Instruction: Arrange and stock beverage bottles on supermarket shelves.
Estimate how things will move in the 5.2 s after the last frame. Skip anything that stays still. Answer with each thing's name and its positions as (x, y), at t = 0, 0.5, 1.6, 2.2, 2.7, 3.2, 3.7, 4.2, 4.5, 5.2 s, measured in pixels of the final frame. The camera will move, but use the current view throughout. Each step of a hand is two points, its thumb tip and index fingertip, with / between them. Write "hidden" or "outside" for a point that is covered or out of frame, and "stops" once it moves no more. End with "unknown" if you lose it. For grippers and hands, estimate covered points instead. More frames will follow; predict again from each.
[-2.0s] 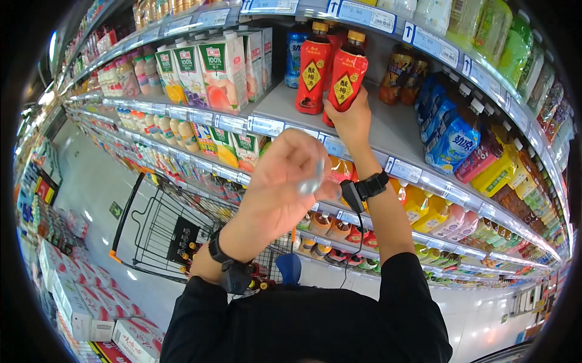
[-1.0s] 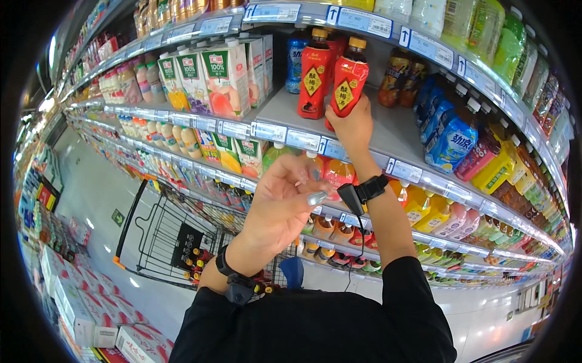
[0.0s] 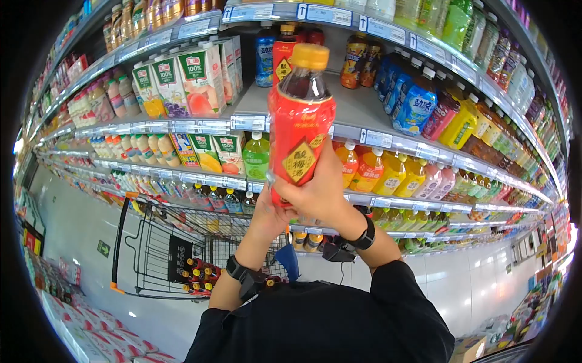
red-label plum drink bottle: (301, 127) (307, 184) (437, 201) (394, 199) (371, 187) (316, 181) (248, 224) (228, 251) (201, 245) hidden
left hand: (268, 200)/(282, 170) (286, 241)/(288, 203) (306, 292)/(317, 280) (290, 285)/(301, 275) (277, 281)/(291, 272) (268, 258)/(280, 247) (205, 227)/(218, 195) (205, 241)/(205, 237) (187, 233)/(186, 233) (196, 250)/(197, 249)
right hand: (275, 179)/(304, 129) (273, 228)/(324, 181) (393, 229)/(422, 200) (347, 232)/(377, 203) (327, 222)/(356, 193) (289, 221)/(319, 194) (272, 243)/(276, 215) (254, 261)/(249, 240) (210, 257)/(210, 238) (203, 260)/(201, 250)

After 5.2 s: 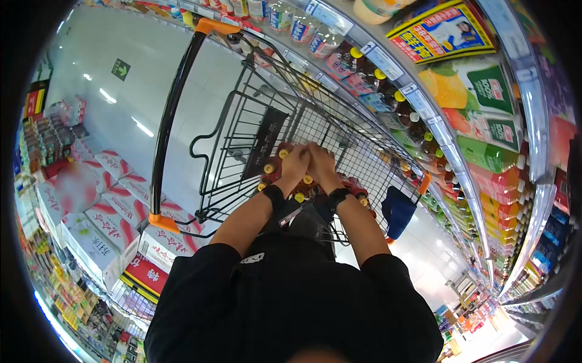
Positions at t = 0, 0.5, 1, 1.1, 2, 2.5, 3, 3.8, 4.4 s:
red-label plum drink bottle: hidden hidden hidden hidden hidden hidden (520, 277) (435, 281) (385, 236)
left hand: (309, 153)/(306, 147) (307, 157)/(308, 152) (311, 166)/(304, 151) (318, 168)/(311, 151) unknown
right hand: (306, 162)/(308, 146) (305, 160)/(305, 146) (325, 179)/(325, 163) (336, 183)/(336, 167) (557, 220)/(565, 223) (554, 214)/(563, 213) (513, 269)/(532, 267) (452, 283)/(460, 275) (393, 234)/(396, 222)

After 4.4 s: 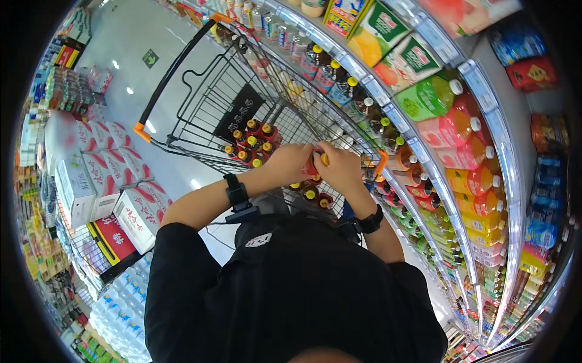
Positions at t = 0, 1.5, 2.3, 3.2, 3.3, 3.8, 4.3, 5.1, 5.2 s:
red-label plum drink bottle: (312, 163) (289, 153) hidden hidden hidden hidden hidden hidden hidden
yellow-label iced tea bottle: (551, 131) (551, 131) (551, 131) (551, 131) (551, 131) (549, 129) (550, 126) (551, 112) (554, 117)
left hand: (312, 177)/(310, 150) (288, 161)/(286, 143) (428, 161)/(436, 153) (530, 133)/(527, 115) (530, 132)/(528, 114) (530, 125)/(532, 107) (533, 130)/(532, 115) (535, 142)/(536, 115) (535, 140)/(536, 116)
right hand: (317, 156)/(321, 146) (290, 158)/(290, 141) (482, 174)/(492, 172) (539, 160)/(549, 162) (548, 149)/(557, 157) unknown

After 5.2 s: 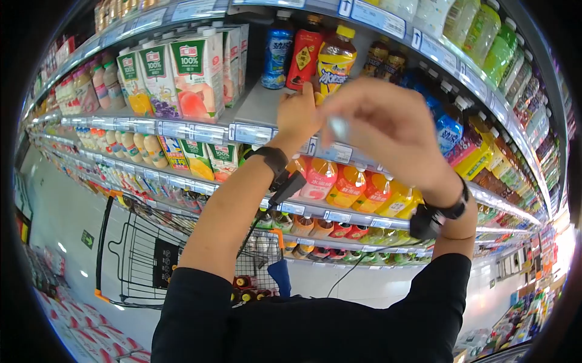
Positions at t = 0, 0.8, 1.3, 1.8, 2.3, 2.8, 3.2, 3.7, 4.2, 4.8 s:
yellow-label iced tea bottle: (335, 65) (329, 70) (329, 70) (330, 68) (326, 69) (326, 69) (328, 69) (327, 70) (326, 69) (314, 58)
left hand: (329, 106)/(309, 91) (330, 107)/(310, 92) (330, 107)/(310, 94) (332, 105)/(310, 92) (330, 105)/(309, 86) (330, 106)/(309, 88) (331, 107)/(308, 89) (331, 106)/(309, 86) (331, 106)/(309, 88) (317, 98)/(299, 65)
right hand: (346, 131)/(334, 107) (385, 338)/(363, 337) (396, 332)/(376, 327) (394, 346)/(370, 341) outside (416, 342)/outside (494, 241)/(408, 287) outside/(177, 343) outside (333, 102)/(328, 87)

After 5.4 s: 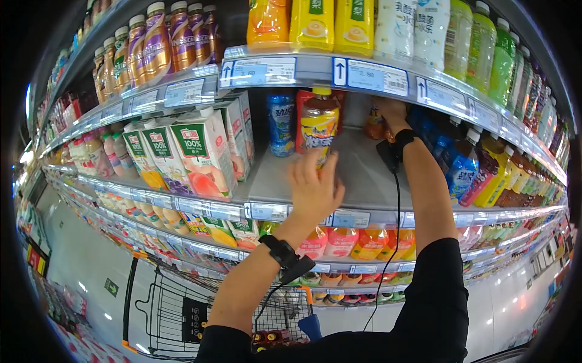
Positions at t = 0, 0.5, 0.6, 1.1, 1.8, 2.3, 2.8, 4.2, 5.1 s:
yellow-label iced tea bottle: (376, 122) (373, 121) (373, 117) (368, 125) (351, 143) (350, 143) (354, 141) (352, 149) (352, 149)
yellow-label iced tea bottle: (398, 120) (398, 120) (398, 120) (398, 120) (396, 125) (395, 129) (393, 128) (397, 192) (306, 336)
left hand: (337, 180)/(335, 155) (346, 189)/(346, 169) (346, 190)/(347, 169) (346, 188)/(340, 165) (352, 188)/(329, 155) (353, 188)/(331, 157) (352, 188)/(331, 156) (366, 228)/(360, 199) (294, 351)/(293, 328)
right hand: (373, 92)/(382, 81) (369, 88)/(380, 80) (368, 89)/(379, 80) (367, 103)/(378, 88) (347, 126)/(353, 106) (391, 104)/(399, 98) (388, 96)/(398, 88) (387, 214)/(413, 182) (300, 335)/(297, 325)

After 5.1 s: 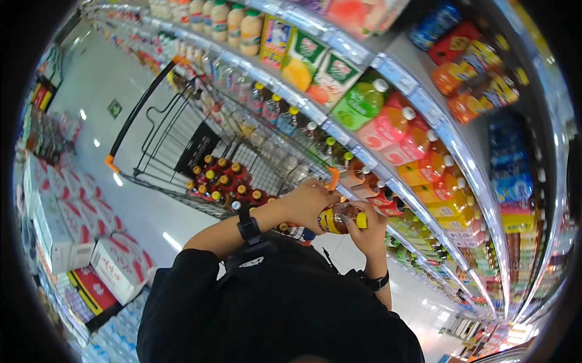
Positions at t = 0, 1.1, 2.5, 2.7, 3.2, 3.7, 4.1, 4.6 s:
yellow-label iced tea bottle: (486, 96) (486, 96) (486, 96) (488, 87) (487, 83) (441, 175) (358, 193) (296, 190)
yellow-label iced tea bottle: (335, 219) (252, 188) hidden hidden hidden hidden hidden hidden
left hand: (322, 230)/(334, 204) (246, 192)/(249, 173) (432, 100)/(436, 93) (461, 86)/(463, 92) (488, 122)/(488, 89) (451, 177)/(474, 157) (343, 206)/(349, 182) (279, 198)/(290, 179)
right hand: (347, 215)/(353, 201) (250, 181)/(251, 170) (478, 103)/(503, 117) (466, 98)/(481, 110) (470, 111)/(484, 112) (436, 168)/(466, 160) (370, 216)/(385, 199) (306, 192)/(312, 182)

